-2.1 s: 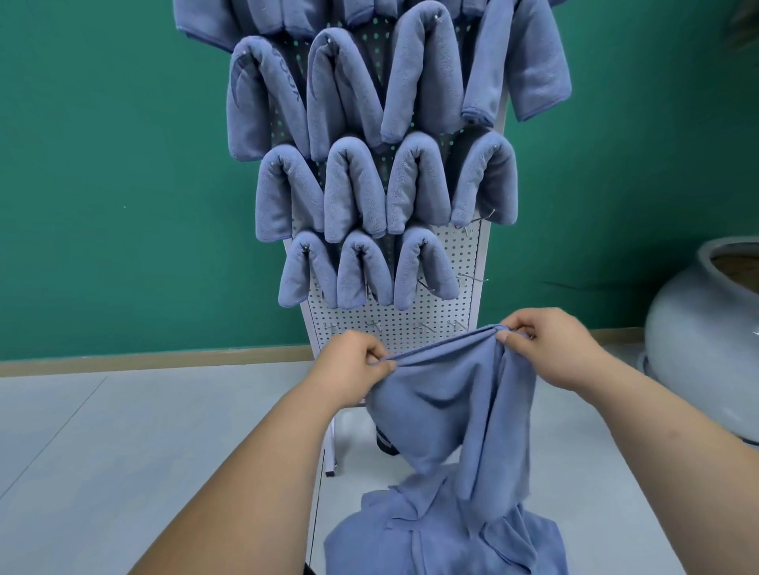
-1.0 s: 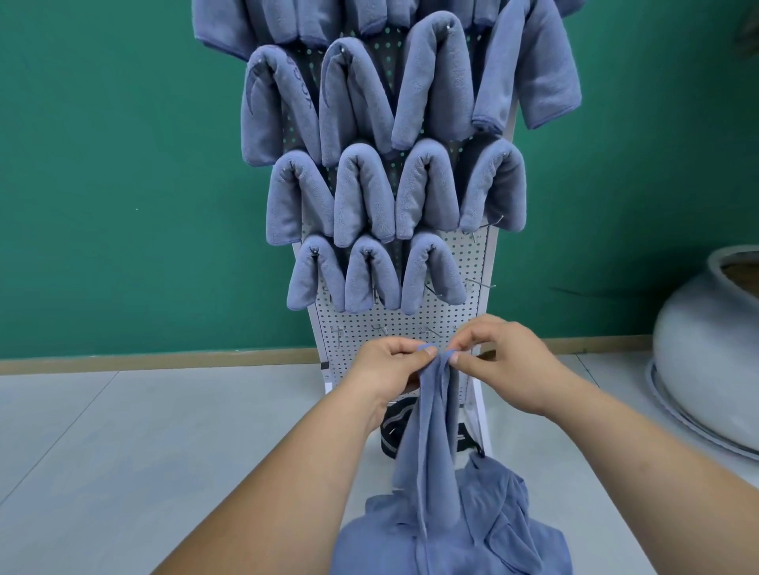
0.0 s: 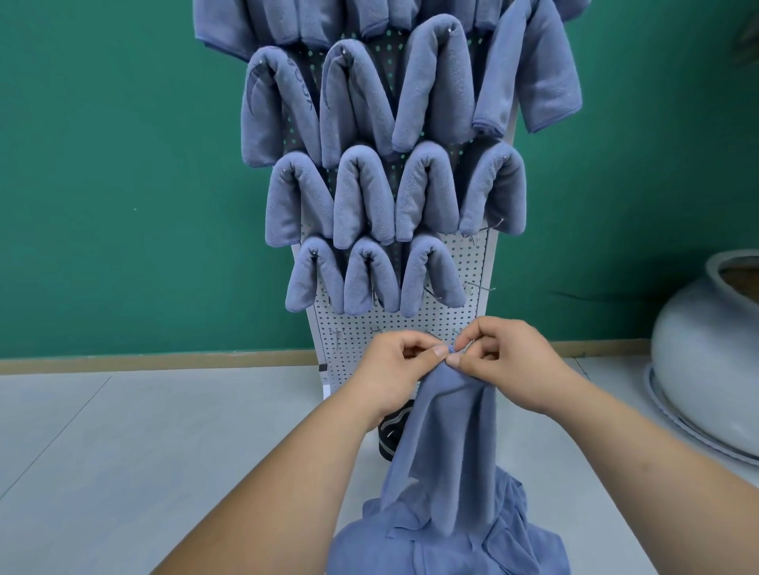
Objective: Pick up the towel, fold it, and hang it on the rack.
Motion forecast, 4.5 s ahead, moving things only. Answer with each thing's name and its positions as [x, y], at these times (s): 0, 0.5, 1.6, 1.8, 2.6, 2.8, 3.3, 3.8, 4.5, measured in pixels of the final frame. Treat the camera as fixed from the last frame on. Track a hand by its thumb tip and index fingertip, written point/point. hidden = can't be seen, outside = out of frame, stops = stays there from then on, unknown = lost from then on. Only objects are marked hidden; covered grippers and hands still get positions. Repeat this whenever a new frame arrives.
blue towel with Yoga Fitness print: [448, 445] [431, 415] [440, 383] [448, 368] [471, 392] [466, 404] [442, 416] [463, 418] [484, 400]
left hand: [442, 349]/[448, 351] [373, 317]/[380, 322] [338, 335]/[342, 338] [332, 321]/[335, 327] [339, 319]/[351, 327] [381, 318]/[386, 329] [438, 332]/[442, 332] [443, 337]/[464, 340] [420, 379]/[420, 368]
right hand: [449, 360]/[461, 353] [485, 379]/[494, 382] [556, 333]/[557, 338] [554, 326]/[561, 324] [564, 291]/[559, 311] [528, 302]/[527, 320] [453, 336]/[450, 339] [453, 354]/[460, 343] [506, 328]/[505, 329]

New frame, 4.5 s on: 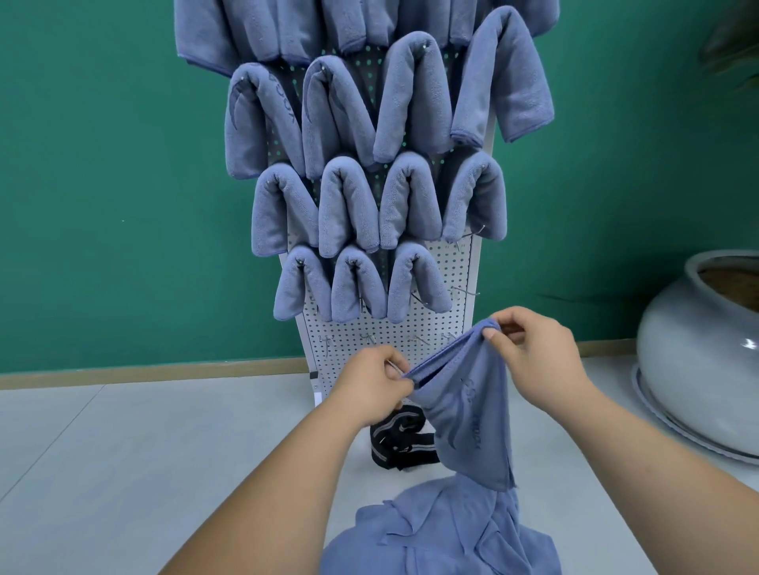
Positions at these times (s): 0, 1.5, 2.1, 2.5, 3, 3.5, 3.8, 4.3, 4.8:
blue towel with Yoga Fitness print: [468, 403] [443, 397] [432, 438] [431, 390] [426, 346] [433, 387] [436, 373] [444, 355] [442, 363]
left hand: [407, 385]/[406, 374] [404, 351]/[407, 348] [437, 342]/[440, 343] [382, 306]/[389, 303] [324, 312]/[332, 328] [345, 352]/[333, 337] [359, 342]/[358, 330] [360, 339]/[355, 352] [363, 333]/[348, 338]
right hand: [488, 332]/[487, 333] [446, 346]/[446, 346] [444, 341]/[441, 346] [491, 420]/[494, 411] [515, 313]/[514, 329] [507, 348]/[517, 317] [504, 346]/[504, 333] [521, 335]/[522, 342] [509, 341]/[522, 344]

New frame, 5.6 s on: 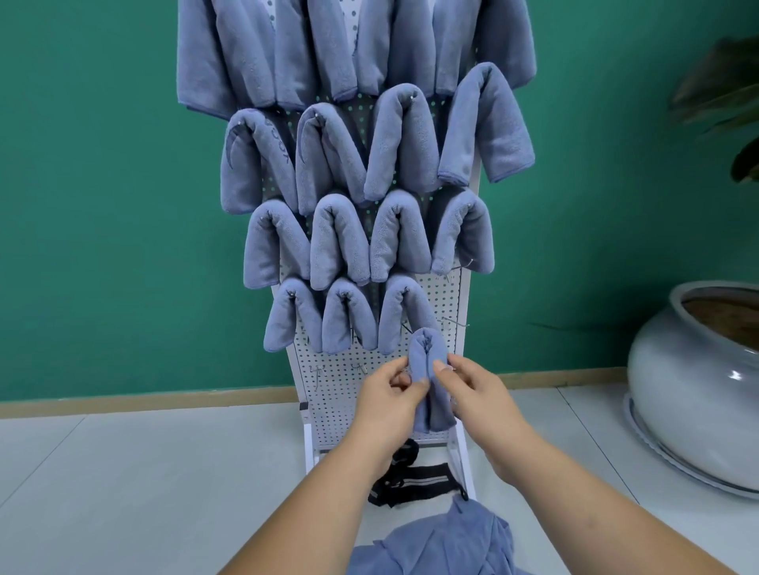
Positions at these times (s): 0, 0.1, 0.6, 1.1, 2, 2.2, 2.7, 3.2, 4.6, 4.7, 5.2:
blue towel with Yoga Fitness print: [429, 373] [434, 365] [473, 297] [482, 256] [464, 267] [466, 291] stops
blue towel: hidden hidden hidden hidden hidden hidden hidden outside [440, 508] [433, 485] [427, 487]
left hand: [424, 378]/[430, 362] [434, 375]/[437, 354] [452, 317]/[459, 280] [442, 279]/[450, 256] [435, 269]/[437, 272] [450, 301]/[444, 302] [426, 476]/[422, 449] outside [400, 435]/[398, 401] [404, 405]/[405, 373] [401, 402]/[396, 404]
right hand: [437, 360]/[430, 355] [435, 358]/[427, 352] [496, 298]/[489, 285] [521, 249]/[512, 242] [496, 266]/[498, 269] [493, 308]/[495, 309] [469, 437]/[473, 414] outside [426, 427]/[423, 416] [419, 408]/[417, 396] [436, 409]/[432, 396]

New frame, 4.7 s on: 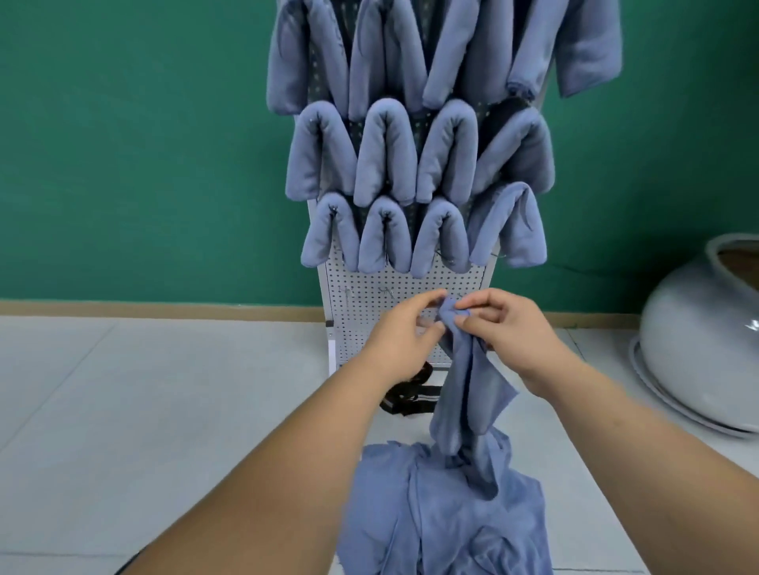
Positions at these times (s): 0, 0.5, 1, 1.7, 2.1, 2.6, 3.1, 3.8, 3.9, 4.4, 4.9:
blue towel: [468, 391] [464, 392] [426, 369] [455, 363] [480, 337] [466, 320] [459, 351] [458, 331] [450, 318] [443, 380] [452, 356]
left hand: [443, 322]/[446, 294] [444, 318]/[439, 320] [421, 307]/[426, 289] [440, 284]/[431, 296] [418, 267]/[416, 281] [370, 251]/[379, 255] [419, 295]/[423, 292] [412, 270]/[414, 271] [395, 263]/[396, 264] [412, 289]/[414, 279] [448, 296]/[454, 284]
right hand: [461, 325]/[460, 314] [476, 327]/[474, 315] [446, 318]/[448, 315] [496, 303]/[490, 302] [539, 299]/[549, 311] [546, 292]/[545, 300] [492, 296]/[486, 298] [509, 313]/[501, 312] [519, 310]/[509, 311] [491, 301]/[477, 299] [459, 304]/[473, 311]

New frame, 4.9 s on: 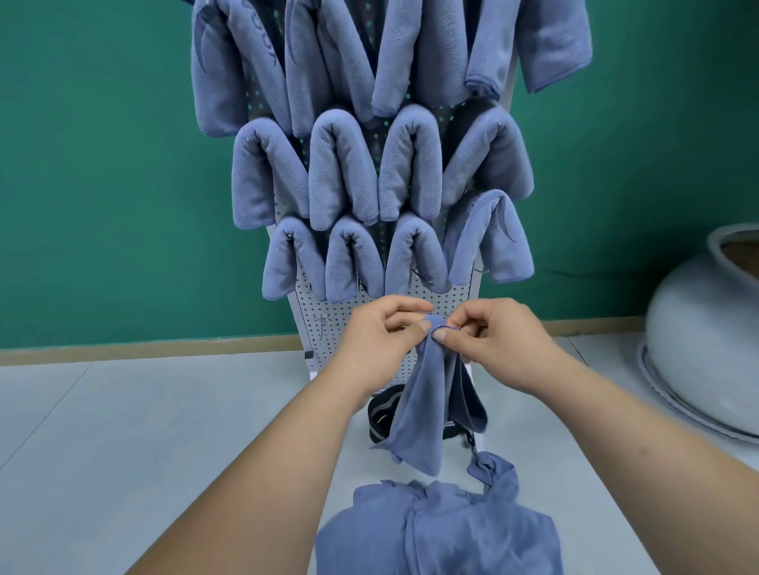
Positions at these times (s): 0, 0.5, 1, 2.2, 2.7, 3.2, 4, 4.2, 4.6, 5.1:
blue towel: [431, 397] [438, 412] [431, 414] [434, 375] [427, 352] [431, 351] [430, 385] [437, 391] [454, 367] [426, 383]
left hand: [422, 325]/[428, 311] [431, 332]/[434, 312] [437, 344]/[438, 340] [342, 323]/[342, 323] [326, 297]/[329, 304] [318, 272]/[327, 293] [424, 320]/[422, 316] [420, 316]/[431, 316] [389, 332]/[385, 329] [375, 338]/[376, 318]
right hand: [435, 335]/[451, 341] [445, 328]/[455, 332] [439, 355]/[450, 352] [521, 316]/[523, 320] [521, 303]/[522, 300] [529, 257]/[518, 286] [441, 317]/[432, 312] [428, 330]/[432, 314] [465, 310]/[460, 306] [462, 337]/[465, 337]

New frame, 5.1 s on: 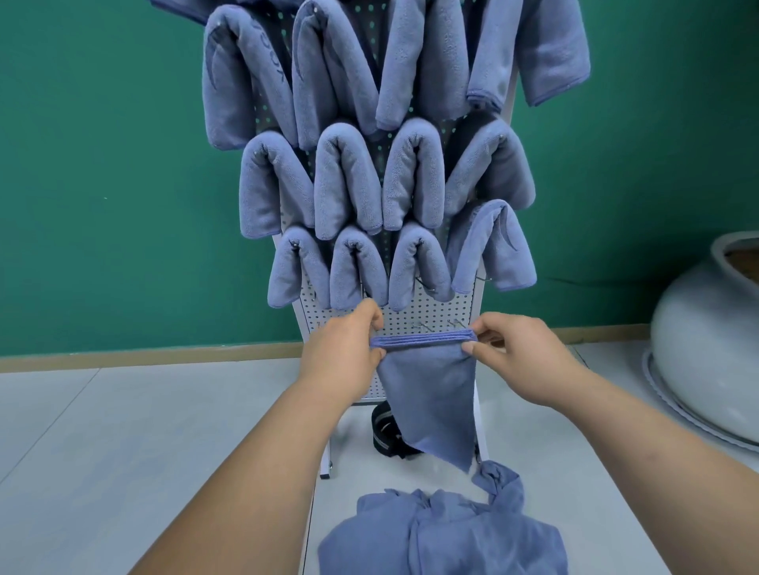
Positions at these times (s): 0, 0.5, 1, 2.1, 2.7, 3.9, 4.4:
blue towel: [429, 391] [430, 431] [415, 365] [418, 358] [426, 348] [346, 428] [447, 388]
left hand: [379, 346]/[380, 325] [422, 331]/[423, 330] [373, 283]/[382, 279] [333, 315]/[332, 315] [320, 325]/[328, 299] [369, 373]/[388, 362] [393, 360]/[395, 336]
right hand: [465, 345]/[468, 345] [430, 333]/[428, 328] [465, 417]/[477, 411] [500, 335]/[506, 322] [522, 321]/[515, 311] [466, 381]/[459, 368] [450, 401]/[472, 388]

